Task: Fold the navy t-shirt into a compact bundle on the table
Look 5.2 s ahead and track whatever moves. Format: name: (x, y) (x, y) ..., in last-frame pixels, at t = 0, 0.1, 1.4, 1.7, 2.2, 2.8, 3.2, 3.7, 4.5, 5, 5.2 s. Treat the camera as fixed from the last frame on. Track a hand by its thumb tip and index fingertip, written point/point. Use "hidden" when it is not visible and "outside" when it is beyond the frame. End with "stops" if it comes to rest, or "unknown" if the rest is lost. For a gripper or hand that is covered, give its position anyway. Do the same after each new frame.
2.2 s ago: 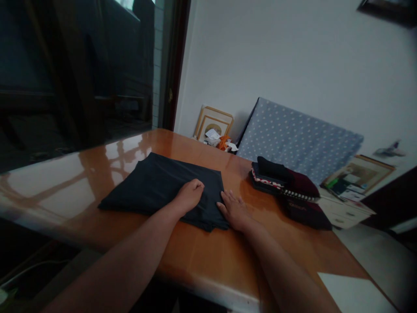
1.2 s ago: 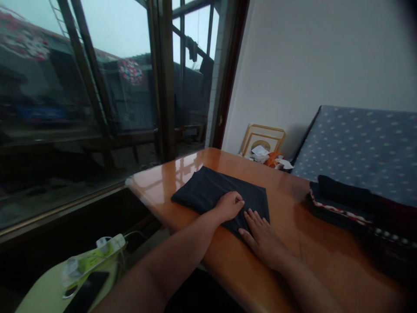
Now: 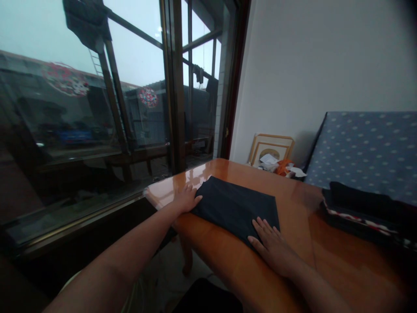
navy t-shirt: (235, 207) (235, 207) (234, 208) (233, 207) (235, 209) (234, 211) (233, 210) (232, 209) (227, 203) (228, 197) (226, 196)
left hand: (204, 198)/(199, 191) (207, 197)/(203, 190) (206, 187)/(206, 184) (204, 183)/(203, 185) (216, 186)/(215, 182) (220, 183)/(217, 180) (219, 182)/(214, 178) (237, 195)/(235, 189) (254, 208)/(252, 199) (274, 209)/(274, 203) (280, 208)/(279, 202)

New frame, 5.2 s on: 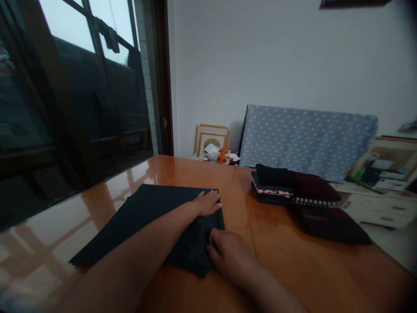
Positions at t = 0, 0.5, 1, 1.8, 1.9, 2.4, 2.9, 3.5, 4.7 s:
navy t-shirt: (160, 214) (160, 214) (170, 226) (157, 229) (158, 229) (160, 224) stops
left hand: (223, 206)/(222, 197) (225, 204)/(220, 192) (156, 226)/(155, 209) (162, 280)/(172, 254) (166, 281)/(175, 255) (180, 260)/(185, 253) (183, 268)/(185, 252) (179, 254)/(185, 249) (187, 246)/(185, 244)
right hand: (213, 248)/(214, 249) (214, 248)/(215, 248) (213, 252)/(214, 253) (202, 286)/(203, 266) (204, 273)/(204, 265) (207, 255)/(207, 256) (209, 253)/(209, 255) (210, 248)/(206, 248) (207, 250)/(209, 219)

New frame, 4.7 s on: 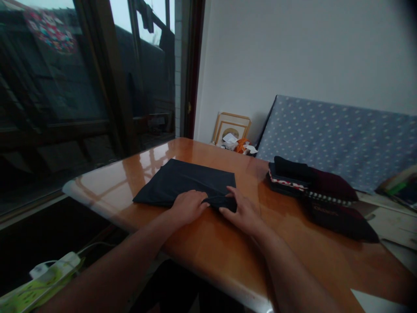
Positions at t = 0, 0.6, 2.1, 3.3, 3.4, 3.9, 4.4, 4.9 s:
navy t-shirt: (188, 183) (192, 185) (196, 200) (195, 198) (195, 198) (193, 198) (197, 198) (197, 198)
left hand: (208, 204)/(206, 204) (175, 203)/(182, 200) (164, 178)/(163, 179) unknown
right hand: (224, 209)/(227, 190) (228, 215)/(222, 209) (235, 195)/(236, 190) (242, 190)/(244, 186) (242, 188)/(243, 184) (223, 203)/(224, 193) (225, 205)/(227, 194) (226, 204)/(231, 193)

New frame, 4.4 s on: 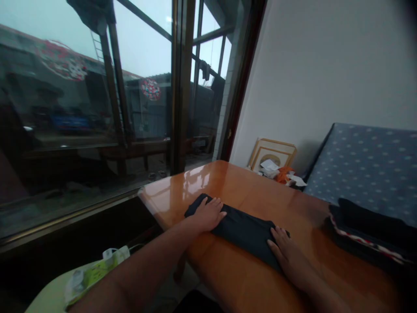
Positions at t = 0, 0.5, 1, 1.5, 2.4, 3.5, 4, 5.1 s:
left hand: (225, 212)/(224, 205) (222, 212)/(216, 201) (224, 214)/(216, 198) (219, 213)/(223, 204) (221, 213)/(223, 207) (223, 216)/(223, 204) (221, 216)/(218, 202) (215, 205)/(207, 192)
right hand: (270, 245)/(271, 230) (271, 244)/(276, 231) (275, 239)/(284, 229) (275, 227)/(273, 226) (274, 222)/(280, 228) (261, 229)/(268, 218) (261, 231)/(267, 219) (265, 237)/(264, 225)

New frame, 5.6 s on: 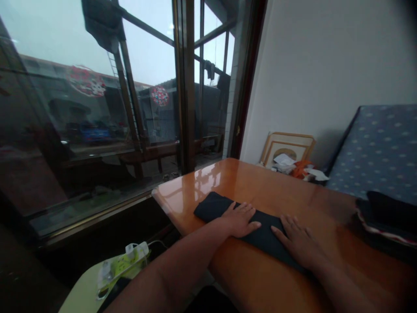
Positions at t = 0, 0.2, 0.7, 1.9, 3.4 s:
left hand: (263, 225)/(258, 211) (263, 227)/(258, 210) (264, 229)/(256, 208) (265, 229)/(257, 207) (227, 212)/(225, 199)
right hand: (278, 233)/(279, 221) (277, 229)/(283, 217) (280, 225)/(288, 215) (288, 230)/(299, 225) (271, 225)/(281, 216)

